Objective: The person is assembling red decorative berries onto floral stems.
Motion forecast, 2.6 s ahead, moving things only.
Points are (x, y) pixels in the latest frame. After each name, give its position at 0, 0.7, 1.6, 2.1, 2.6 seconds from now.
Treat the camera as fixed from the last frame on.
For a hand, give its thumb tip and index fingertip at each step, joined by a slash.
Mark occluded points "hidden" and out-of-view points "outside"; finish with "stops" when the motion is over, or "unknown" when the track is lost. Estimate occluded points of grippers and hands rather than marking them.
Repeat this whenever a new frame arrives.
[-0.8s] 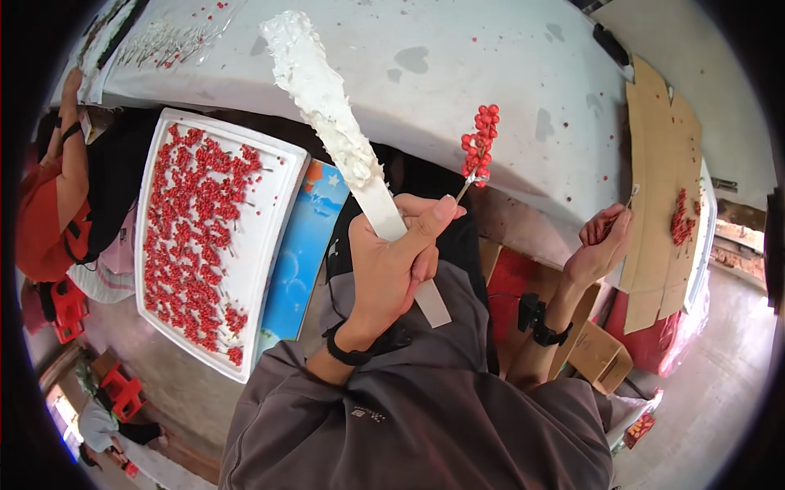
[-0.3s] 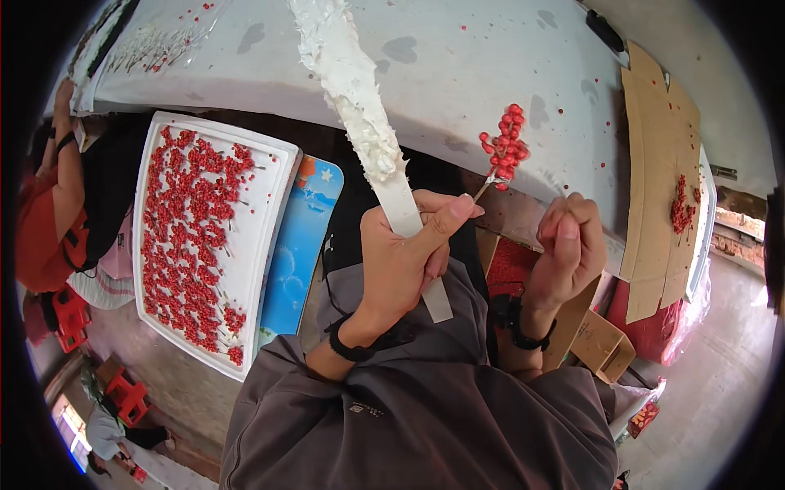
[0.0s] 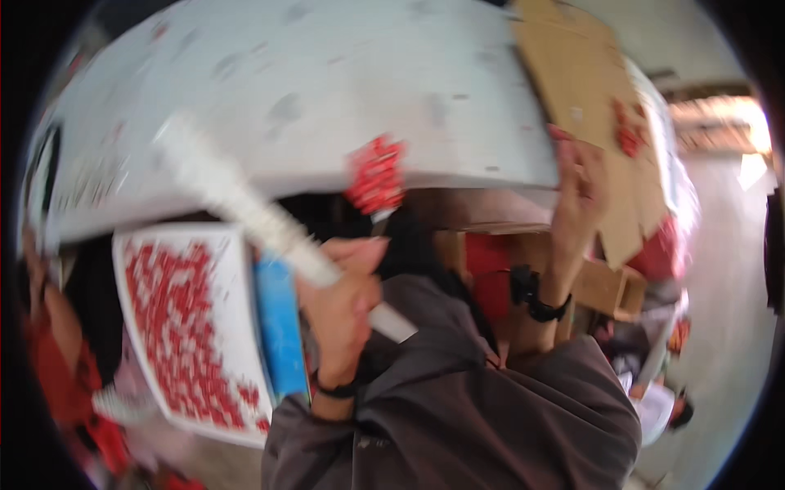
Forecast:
glue-covered flat stick: (272, 228) (322, 175) (445, 219) (492, 248) (584, 265)
red berry sprig: (377, 179) (437, 162) (512, 254) (536, 294) (570, 314)
small bare floral stem: (476, 154) (503, 105) (512, 126) stops
small bowl for berries: hidden hidden (446, 282) (447, 278) (550, 299)
left hand: (376, 244)/(376, 251) (422, 209)/(411, 212) (493, 286)/(483, 282) (515, 301)/(506, 296) (555, 311)/(551, 306)
right hand: (576, 151)/(569, 142) (499, 119)/(510, 109) (456, 287)/(458, 284) (457, 284)/(459, 274) (556, 313)/(562, 303)

